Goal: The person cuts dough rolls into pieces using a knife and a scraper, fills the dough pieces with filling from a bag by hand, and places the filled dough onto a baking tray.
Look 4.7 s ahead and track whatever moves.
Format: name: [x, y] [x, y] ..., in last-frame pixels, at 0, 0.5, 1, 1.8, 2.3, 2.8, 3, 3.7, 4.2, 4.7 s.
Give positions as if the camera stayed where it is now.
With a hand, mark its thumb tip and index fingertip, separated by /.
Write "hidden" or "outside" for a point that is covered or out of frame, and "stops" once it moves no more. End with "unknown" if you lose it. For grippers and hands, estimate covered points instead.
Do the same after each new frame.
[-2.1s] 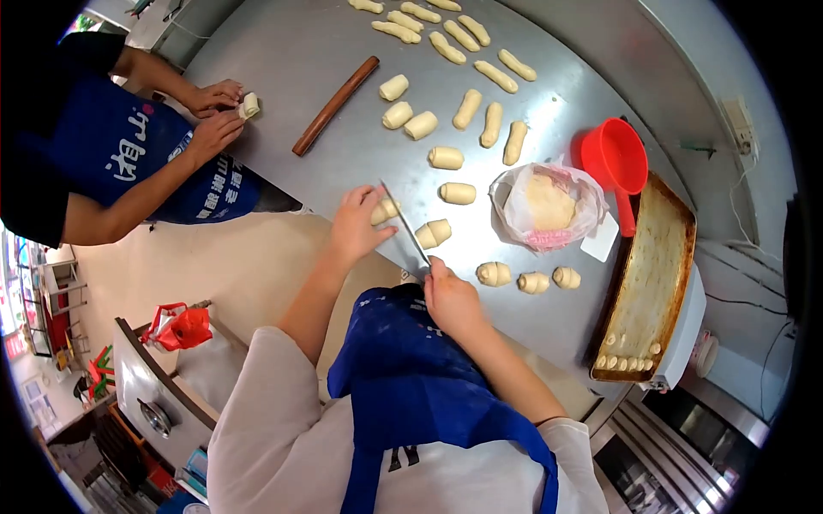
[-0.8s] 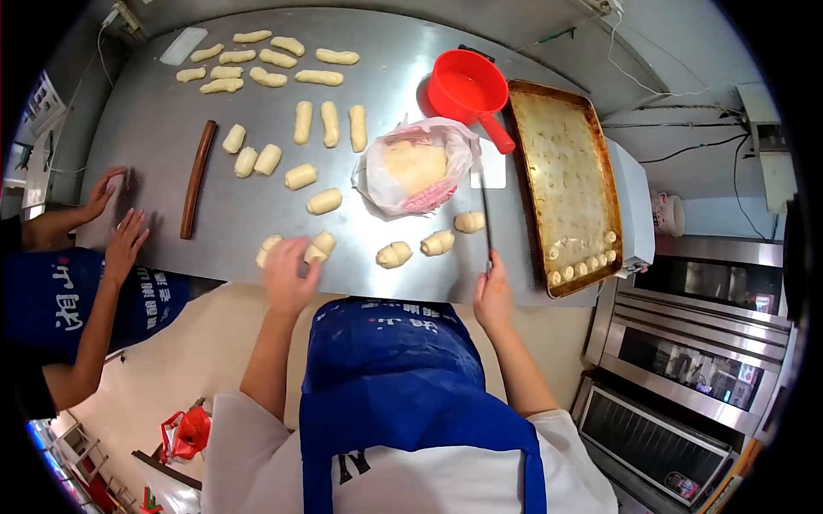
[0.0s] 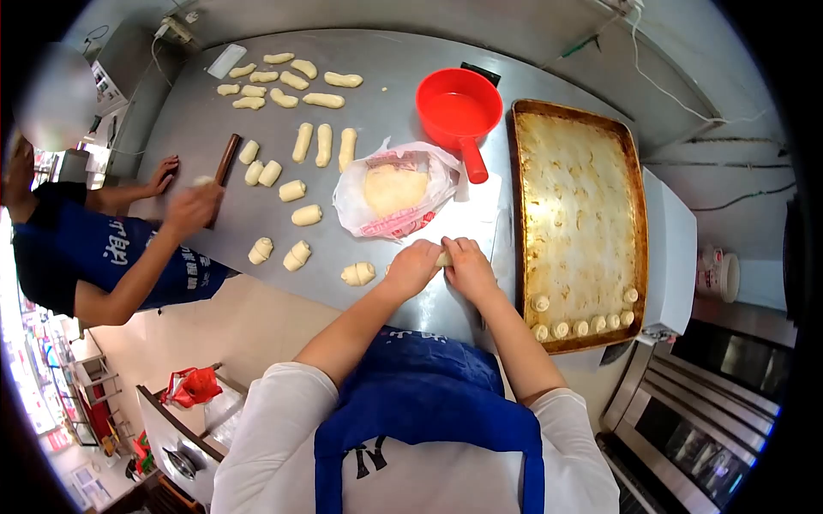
half of a dough roll: [440, 258] [414, 249] [371, 217] [389, 188] [398, 211] [456, 221] [478, 225] [550, 241] [546, 241] [542, 241]
half of a dough roll: [447, 258] [441, 246] [460, 111] [468, 106] [406, 201] [467, 231] [489, 242] [550, 275] [547, 270] [545, 271]
left hand: [438, 267]/[440, 254] [413, 260]/[413, 232] [361, 215]/[368, 201] [370, 181]/[385, 175] [389, 205]/[402, 201] [380, 187]/[384, 173] [377, 190]/[382, 177] [548, 244]/[558, 232] [544, 247]/[553, 241] [468, 297]/[486, 270]
right hand: [452, 263]/[445, 242] [430, 254]/[437, 230] [454, 115]/[454, 97] [467, 106]/[468, 95] [405, 207]/[400, 185] [405, 176]/[401, 162] [406, 176]/[401, 164] [553, 279]/[562, 263] [546, 274]/[555, 260] [505, 273]/[521, 249]

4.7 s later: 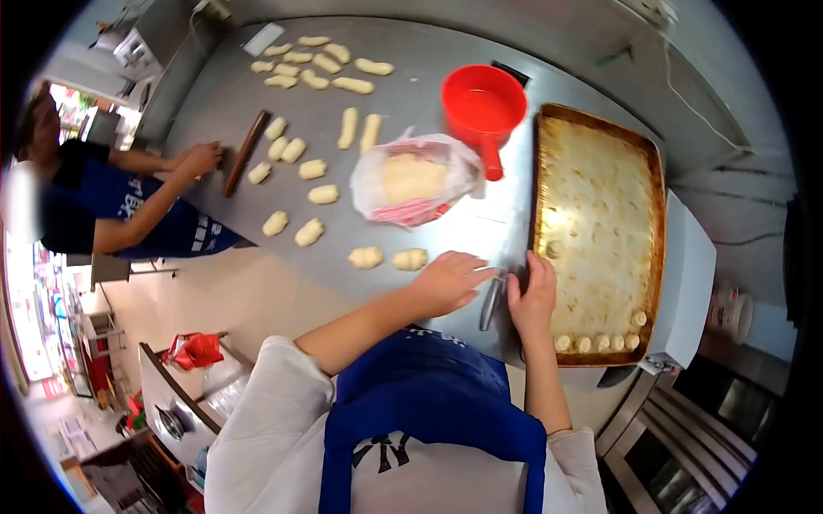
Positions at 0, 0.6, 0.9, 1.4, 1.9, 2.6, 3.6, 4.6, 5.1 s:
half of a dough roll: [401, 261] [406, 260] [396, 270] [363, 195] [389, 187] [417, 171] [399, 155] [512, 178] [556, 191]
half of a dough roll: [418, 258] [416, 261] [417, 272] [453, 150] [482, 110] [423, 156] [424, 147] [554, 221] [557, 221]
left hand: [470, 293]/[491, 268] [403, 271]/[408, 250] [392, 279]/[399, 258] [357, 195]/[366, 178] [379, 187]/[389, 177] [405, 166]/[422, 160] [400, 163]/[404, 146] [557, 197]/[564, 191] [430, 276]/[450, 256]
right hand: [511, 274]/[530, 252] [414, 271]/[413, 248] [409, 280]/[415, 262] [436, 155]/[446, 135] [479, 104]/[479, 100] [415, 164]/[414, 142] [424, 152]/[425, 134] [554, 221]/[566, 207] [489, 231]/[495, 211]

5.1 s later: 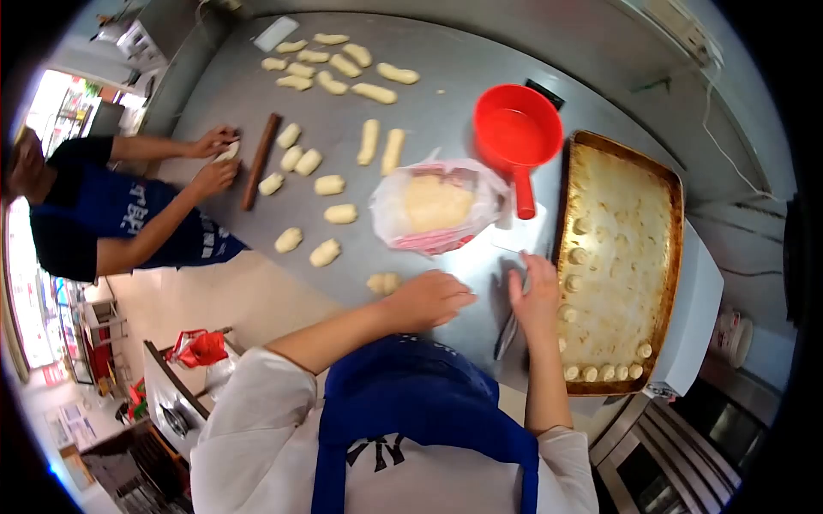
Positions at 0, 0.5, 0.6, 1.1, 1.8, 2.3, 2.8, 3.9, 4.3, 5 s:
half of a dough roll: [375, 283] [378, 285] [378, 289] [374, 261] [399, 206] [418, 205] [438, 189] [421, 186] [585, 161] [584, 170]
half of a dough roll: [391, 283] [389, 284] [391, 288] [417, 244] [509, 131] [521, 114] [449, 181] [459, 179] [594, 203] [584, 202]
left hand: [453, 315]/[475, 298] [376, 296]/[374, 269] [378, 297]/[377, 273] [366, 260]/[381, 242] [390, 207]/[401, 194] [406, 202]/[423, 195] [426, 183]/[445, 175] [422, 190]/[425, 171] [586, 164]/[591, 151] [587, 176]/[592, 171]
right hand: [515, 273]/[524, 253] [390, 299]/[384, 272] [389, 297]/[387, 280] [403, 254]/[416, 227] [504, 130]/[507, 117] [511, 116]/[518, 106] [447, 183]/[448, 160] [464, 186]/[470, 169] [597, 204]/[605, 196] [591, 208]/[604, 195]

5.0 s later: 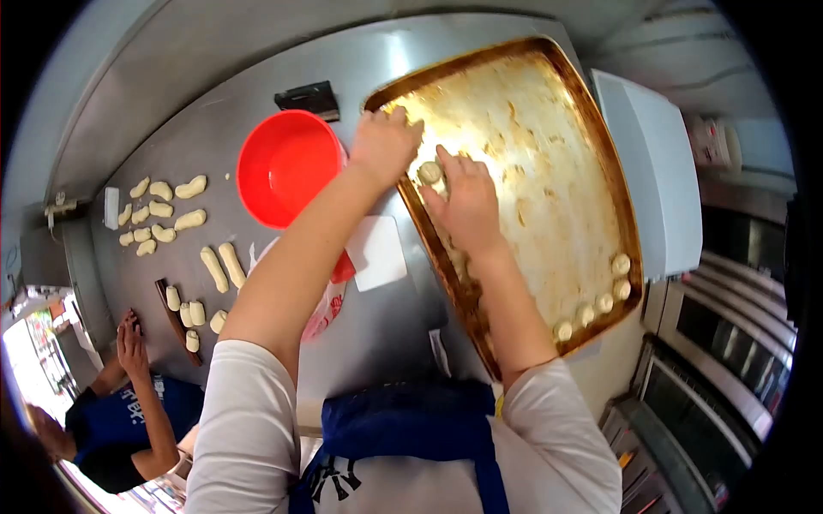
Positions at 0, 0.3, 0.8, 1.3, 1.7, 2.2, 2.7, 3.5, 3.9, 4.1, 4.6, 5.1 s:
left hand: [409, 144]/[414, 130] [397, 246]/[419, 203] [353, 403]/[346, 384] [367, 420]/[360, 403] [350, 418]/[336, 399] [333, 403]/[319, 382] [343, 396]/[331, 375] [343, 397]/[333, 376] [344, 400]/[334, 379] [345, 401]/[335, 380] [348, 405]/[336, 386] [351, 412]/[339, 393]
right hand: [432, 187]/[438, 157] [545, 306]/[550, 283] [520, 367]/[505, 342] [498, 309]/[488, 276] [468, 251]/[450, 209] [432, 175]/[417, 143] [408, 146]/[391, 121] [423, 192]/[430, 168] [437, 216]/[452, 195] [445, 214]/[457, 200] [472, 233]/[472, 231] [492, 267]/[487, 263]

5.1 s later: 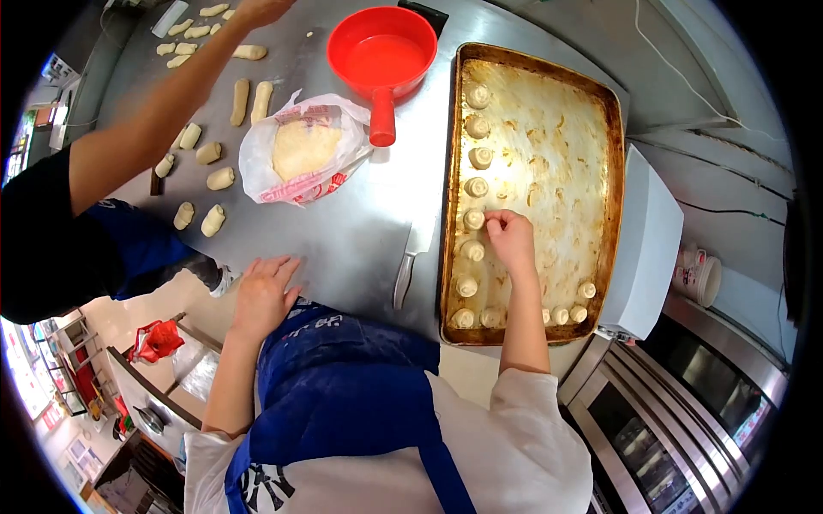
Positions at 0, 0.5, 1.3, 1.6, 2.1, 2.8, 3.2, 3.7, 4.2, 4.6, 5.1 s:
half of a dough roll: [210, 226] [210, 226] [210, 226] [210, 226] [206, 232] [249, 189] [277, 132] [280, 124] [278, 143] [270, 151] [352, 98]
half of a dough roll: [216, 215] [216, 215] [216, 215] [216, 215] [213, 226] [263, 188] [371, 50] [388, 46] [264, 128] [300, 136] [406, 122]
left hand: [295, 289]/[296, 261] [298, 301]/[299, 274] [298, 312]/[298, 288] [215, 252]/[202, 230] [211, 237]/[203, 226] [241, 205]/[250, 173] [260, 134]/[275, 119] [261, 128]/[281, 117] [263, 140]/[285, 131] [270, 166]/[273, 140] [281, 141]/[286, 127]
right hand: [492, 220]/[487, 217] [487, 255]/[482, 253] [499, 285]/[500, 275] [373, 265]/[376, 253] [213, 227]/[207, 217] [246, 201]/[256, 172] [361, 46]/[368, 34] [374, 44]/[379, 35] [259, 136]/[256, 113] [297, 143]/[297, 125] [303, 132]/[303, 121]

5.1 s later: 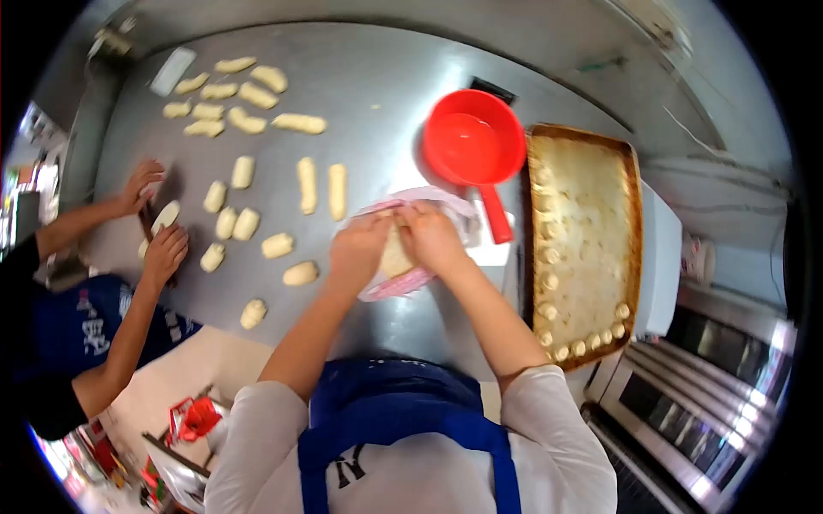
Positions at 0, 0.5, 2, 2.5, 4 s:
half of a dough roll: [477, 202] [557, 159] [540, 152] stops
half of a dough roll: [516, 219] [594, 209] [562, 152] stops
scored dough roll: [253, 314] [253, 314] [253, 314] [254, 311] [362, 327]
left hand: [383, 236]/[386, 221] [558, 168]/[560, 149] [413, 353]/[432, 340] [261, 326]/[235, 303] [343, 346]/[347, 314]
right hand: [406, 226]/[404, 214] [595, 213]/[601, 199] [535, 275]/[551, 251] [307, 352]/[302, 342] [359, 349]/[366, 320]

